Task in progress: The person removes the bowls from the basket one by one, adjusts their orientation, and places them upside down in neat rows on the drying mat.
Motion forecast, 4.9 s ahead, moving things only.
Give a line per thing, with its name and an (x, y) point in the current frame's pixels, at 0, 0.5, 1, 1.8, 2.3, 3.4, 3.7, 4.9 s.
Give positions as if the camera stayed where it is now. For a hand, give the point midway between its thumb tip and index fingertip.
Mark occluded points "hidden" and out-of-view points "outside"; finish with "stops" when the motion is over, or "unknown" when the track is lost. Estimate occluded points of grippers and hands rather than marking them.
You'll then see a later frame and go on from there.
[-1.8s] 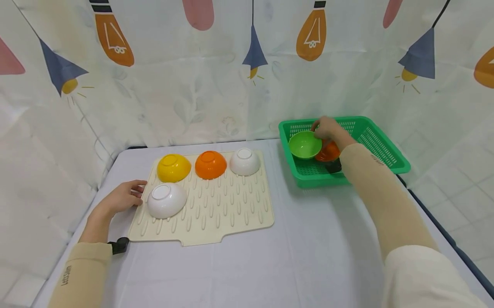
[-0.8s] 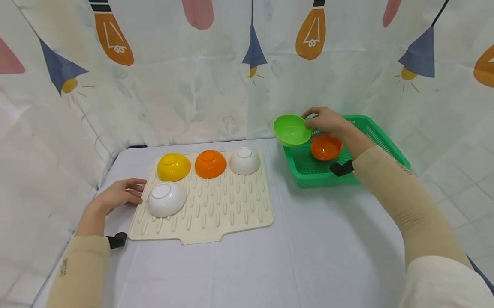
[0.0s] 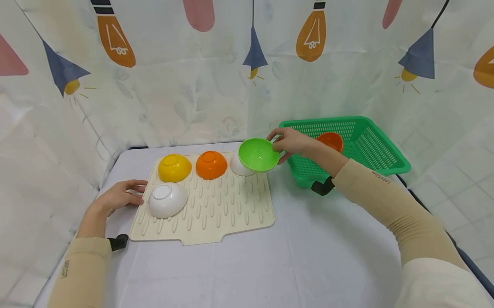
green plastic bowl: (259, 156) (245, 173) (243, 174) (244, 174) (246, 176) (241, 178) (241, 178) (245, 181)
left hand: (134, 193) (134, 194) (129, 176) (202, 170) (221, 170) (220, 173) (223, 179) (232, 190)
right hand: (263, 146) (250, 163) (248, 166) (251, 167) (252, 170) (248, 166) (248, 165) (243, 169)

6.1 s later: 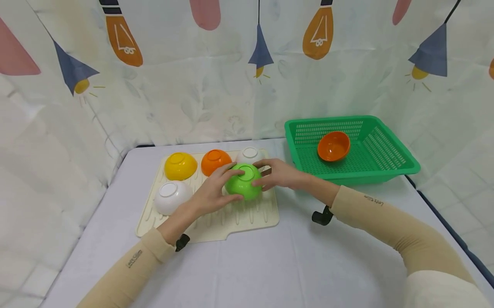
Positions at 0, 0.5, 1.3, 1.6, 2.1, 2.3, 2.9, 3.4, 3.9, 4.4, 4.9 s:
green plastic bowl: (244, 182) (239, 183) (217, 189) stops
left hand: (235, 187) (228, 188) (205, 194) (201, 196) (200, 196) (199, 191) (168, 167) (144, 167) (143, 178) (142, 186) (142, 186)
right hand: (244, 175) (238, 182) (213, 192) (209, 194) (212, 191) (222, 189) (253, 165) (288, 139) (315, 120) (332, 111) (336, 124)

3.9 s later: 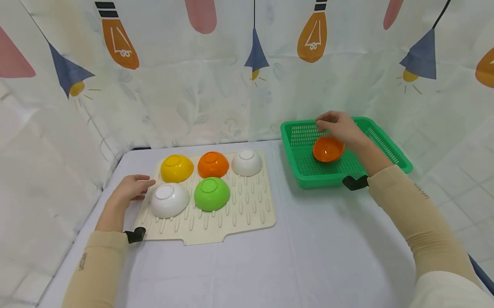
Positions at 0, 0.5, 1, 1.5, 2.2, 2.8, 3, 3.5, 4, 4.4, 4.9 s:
orange plastic bowl: (328, 149) (328, 149) (328, 149) (328, 146) (326, 136) (309, 131) (303, 130) (279, 140) (268, 150) (265, 151) (257, 156)
left hand: (139, 180) (138, 189) (138, 189) (138, 189) (138, 189) (138, 189) (138, 189) (138, 189) (141, 175) (164, 156) (204, 153)
right hand: (310, 121) (327, 113) (331, 126) (332, 134) (333, 128) (315, 123) (307, 123) (284, 132) (273, 140) (269, 143) (262, 148)

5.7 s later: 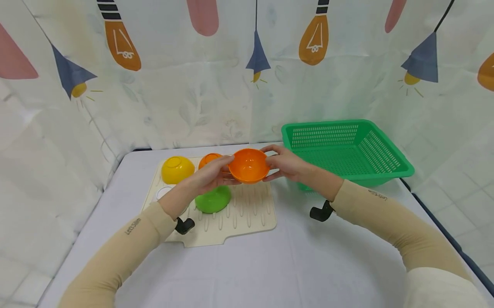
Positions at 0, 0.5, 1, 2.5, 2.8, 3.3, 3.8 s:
orange plastic bowl: (249, 166) (249, 166) (246, 165) (253, 176) stops
left hand: (230, 160) (229, 158) (225, 160) (241, 189) (241, 187) (242, 181) (240, 181)
right hand: (254, 158) (253, 159) (254, 156) (251, 167) (252, 168) (253, 166) (248, 175)

